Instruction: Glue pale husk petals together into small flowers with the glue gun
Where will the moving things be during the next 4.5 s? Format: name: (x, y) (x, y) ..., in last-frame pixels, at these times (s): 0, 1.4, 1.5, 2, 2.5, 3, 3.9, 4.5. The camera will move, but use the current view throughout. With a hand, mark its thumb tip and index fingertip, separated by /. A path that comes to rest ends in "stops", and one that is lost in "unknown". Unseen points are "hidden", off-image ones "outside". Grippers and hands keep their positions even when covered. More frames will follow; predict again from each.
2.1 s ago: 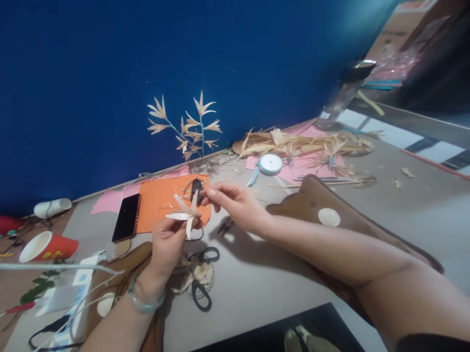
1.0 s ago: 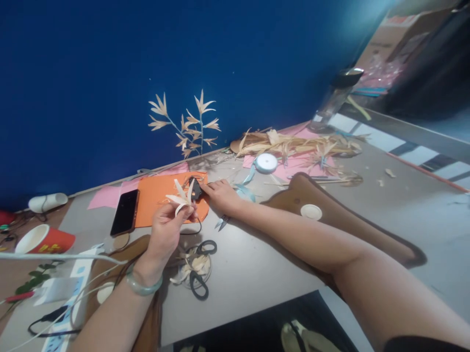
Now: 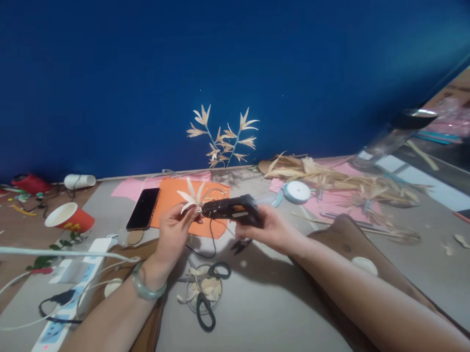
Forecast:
black hot glue gun: (234, 208) (234, 216) (234, 216) (233, 218) (234, 217) (234, 217) (248, 208) (226, 207)
right hand: (235, 228)/(233, 220) (233, 228)/(233, 224) (233, 228)/(233, 225) (233, 230)/(237, 230) (233, 228)/(239, 231) (233, 228)/(238, 230) (239, 218)/(239, 215) (235, 219)/(232, 206)

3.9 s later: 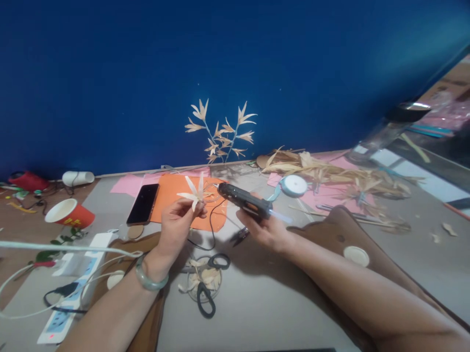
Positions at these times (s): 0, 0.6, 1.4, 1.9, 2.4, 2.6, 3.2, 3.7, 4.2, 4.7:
black hot glue gun: (246, 200) (224, 200) (220, 205) stops
pale husk flower on a short stem: (196, 197) (198, 202) (208, 211) (217, 216) (221, 220) (221, 220) (223, 221) (223, 222) (222, 219) (220, 217)
left hand: (203, 203)/(201, 204) (203, 207)/(202, 206) (215, 216)/(213, 216) (217, 222)/(218, 222) (217, 226)/(222, 227) (217, 225)/(222, 226) (217, 225)/(222, 227) (218, 227)/(224, 227) (219, 224)/(221, 230) (219, 223)/(219, 229)
right hand: (238, 210)/(238, 207) (234, 212)/(231, 200) (227, 212)/(222, 203) (228, 216)/(227, 218) (228, 216)/(229, 226) (229, 216)/(231, 227) (227, 215)/(231, 226) (227, 215)/(232, 227) (229, 216)/(230, 225) (229, 218)/(228, 225)

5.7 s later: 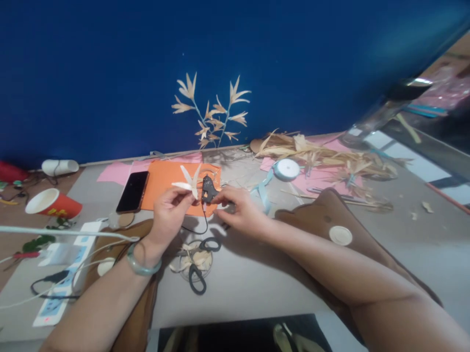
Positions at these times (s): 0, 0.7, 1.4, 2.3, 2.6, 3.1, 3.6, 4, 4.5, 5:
pale husk flower on a short stem: (191, 186) (189, 180) (189, 181) (189, 182) (189, 181) (189, 181) (188, 181) (196, 188) (198, 191) (203, 194)
single pale husk petal: hidden hidden hidden hidden (195, 256) (195, 250) (204, 204) (214, 196) (214, 191) (216, 196)
left hand: (198, 194)/(194, 195) (196, 189)/(192, 191) (196, 190)/(193, 191) (198, 190)/(193, 192) (197, 190)/(193, 192) (198, 190)/(193, 191) (197, 191)/(193, 192) (203, 198)/(199, 202) (205, 198)/(202, 200) (209, 203)/(206, 203)
right hand: (218, 209)/(214, 207) (199, 255)/(207, 255) (196, 260)/(203, 259) (199, 257)/(204, 258) (198, 256)/(204, 255) (203, 243)/(200, 243) (218, 201)/(213, 205) (229, 194)/(222, 196) (229, 193)/(227, 186) (219, 194)/(221, 200)

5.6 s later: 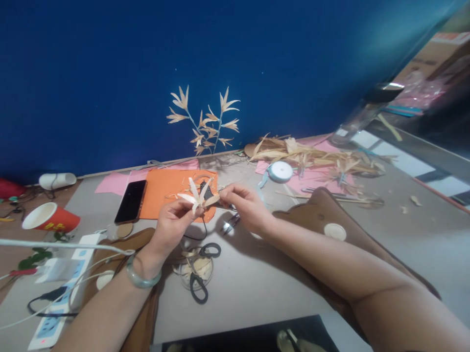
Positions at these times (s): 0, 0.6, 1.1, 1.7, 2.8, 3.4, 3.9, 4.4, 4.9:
pale husk flower on a short stem: (197, 200) (197, 200) (204, 208) (199, 199) (209, 210) (208, 211) (209, 214) stops
left hand: (205, 208)/(202, 209) (202, 210)/(201, 212) (209, 218)/(207, 221) (204, 207)/(201, 207) (202, 215)/(204, 214) (202, 215)/(204, 211) (202, 216)/(207, 214) (204, 219)/(211, 215) (207, 217)/(209, 218)
right hand: (221, 193)/(223, 202) (215, 202)/(212, 195) (216, 218)/(215, 214) (217, 192)/(223, 203) (215, 201)/(220, 210) (215, 201)/(220, 211) (214, 204)/(217, 210) (214, 204)/(215, 210) (218, 198)/(218, 205)

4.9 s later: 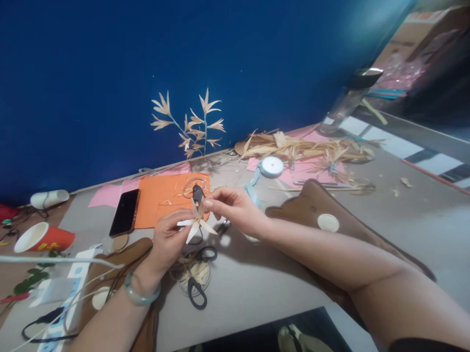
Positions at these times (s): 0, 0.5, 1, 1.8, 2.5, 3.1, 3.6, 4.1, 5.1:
black hot glue gun: (198, 195) (198, 195) (200, 198) (205, 171) (202, 180) (220, 169) (222, 168) (218, 167) (200, 200)
pale husk flower on a short stem: (198, 221) (183, 206) (184, 208) (163, 195) (170, 197) (180, 202) (188, 204) (173, 195) (168, 195)
single pale husk petal: (200, 208) (184, 194) (185, 196) (165, 184) (172, 186) (182, 190) (191, 193) (175, 184) (168, 184)
left hand: (198, 221)/(200, 222) (191, 212)/(190, 213) (190, 214)/(190, 215) (175, 201)/(175, 203) (181, 204)/(181, 207) (190, 209)/(190, 211) (196, 212)/(196, 214) (182, 203)/(181, 206) (177, 201)/(178, 203)
right hand: (203, 202)/(206, 209) (213, 188)/(208, 194) (212, 202)/(207, 195) (215, 177)/(219, 188) (210, 196)/(216, 197) (208, 195)/(218, 180) (209, 195)/(218, 184) (208, 187)/(214, 174) (206, 213)/(201, 210)

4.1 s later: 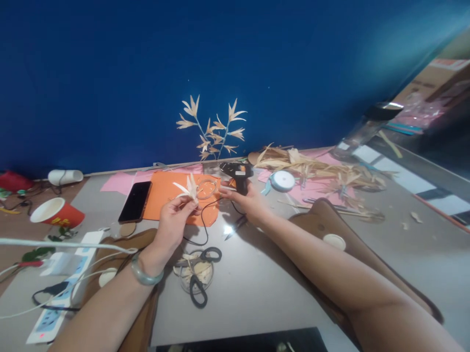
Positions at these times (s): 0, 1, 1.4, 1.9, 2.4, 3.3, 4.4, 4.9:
black hot glue gun: (239, 172) (221, 201) (221, 200) (221, 201) (222, 200) (221, 200) (222, 201) (230, 201)
right hand: (224, 190)/(230, 178) (222, 214)/(217, 211) (222, 212)/(220, 210) (222, 213)/(220, 211) (223, 213)/(220, 210) (222, 213)/(220, 212) (222, 213)/(221, 213) (228, 213)/(227, 214)

